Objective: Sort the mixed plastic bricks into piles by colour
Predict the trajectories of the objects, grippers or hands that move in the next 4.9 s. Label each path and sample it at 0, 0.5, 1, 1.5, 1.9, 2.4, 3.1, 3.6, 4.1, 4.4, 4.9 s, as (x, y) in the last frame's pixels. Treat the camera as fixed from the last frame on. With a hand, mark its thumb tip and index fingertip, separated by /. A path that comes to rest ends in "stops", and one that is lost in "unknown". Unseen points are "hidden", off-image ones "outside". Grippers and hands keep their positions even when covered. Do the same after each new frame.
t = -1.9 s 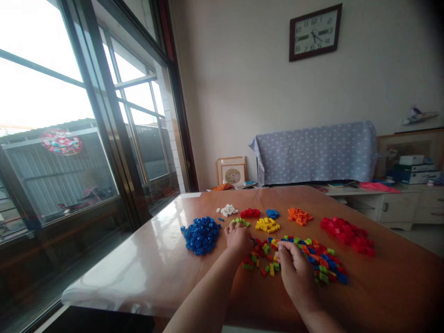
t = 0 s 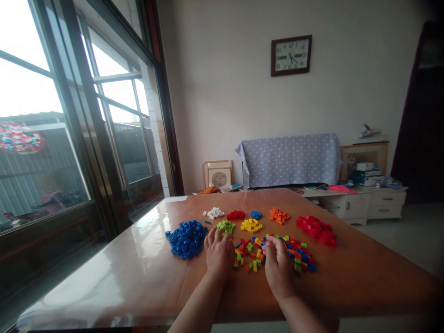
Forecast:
small dark blue brick: hidden hidden hidden hidden hidden hidden hidden (233, 232) (231, 232) (228, 231) (220, 229)
small blue brick: hidden hidden hidden hidden hidden hidden hidden hidden (254, 237) (251, 235) (246, 230)
left hand: (230, 243)/(233, 238) (234, 244)/(234, 239) (231, 245)/(233, 240) (234, 244)/(236, 239) (235, 236)/(238, 232) (232, 238)/(235, 238) (238, 241)/(239, 236) (234, 237)/(234, 233) (232, 237)/(232, 233) (229, 235)/(229, 230) (222, 233)/(222, 229)
right hand: (269, 243)/(267, 239) (265, 243)/(261, 239) (258, 244)/(259, 232) (268, 242)/(268, 233) (274, 242)/(275, 235) (262, 240)/(265, 242) (238, 231)/(238, 236) (256, 223)/(258, 229) (256, 238)/(256, 238) (254, 236)/(254, 238) (247, 232)/(248, 235)

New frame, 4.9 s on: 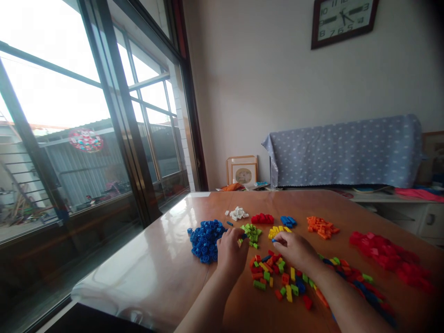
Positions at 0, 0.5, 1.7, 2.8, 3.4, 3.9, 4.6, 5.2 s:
heap of mixed-colour bricks: (297, 281) (297, 281) (297, 281) (297, 281) (297, 281) (297, 281) (297, 281) (308, 280)
left hand: (246, 241)/(245, 236) (208, 225)/(207, 221) (269, 247)/(268, 243) (210, 225)/(210, 221) (210, 227)/(214, 222) (257, 257)/(263, 252) stops
right hand: (277, 244)/(277, 247) (277, 241)/(277, 239) (271, 247)/(269, 245) (273, 241)/(269, 237) (276, 235)/(273, 236) (290, 227)/(284, 226) (325, 216)/(321, 212) (297, 270)/(300, 255)

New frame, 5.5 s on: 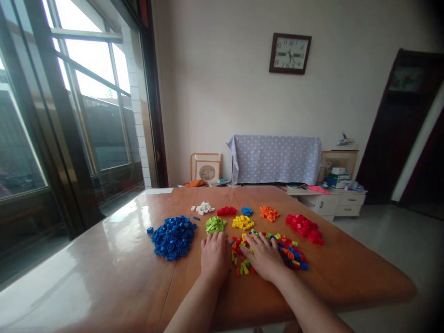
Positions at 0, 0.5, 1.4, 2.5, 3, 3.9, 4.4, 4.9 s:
heap of mixed-colour bricks: (266, 253) (263, 253) (260, 253) (269, 252) (265, 250) (258, 251) stops
left hand: (227, 242)/(228, 241) (229, 242)/(229, 244) (234, 245)/(233, 247) (243, 250)/(243, 248) (272, 276)/(269, 272) (279, 257)/(278, 257) (278, 252)/(278, 249) (264, 239)/(263, 234)
right hand: (243, 247)/(246, 237) (254, 237)/(250, 227) (275, 251)/(272, 240) (298, 243)/(293, 242) (295, 244)/(291, 246) (297, 243)/(292, 245) (294, 242)/(288, 240) (281, 246)/(276, 245)

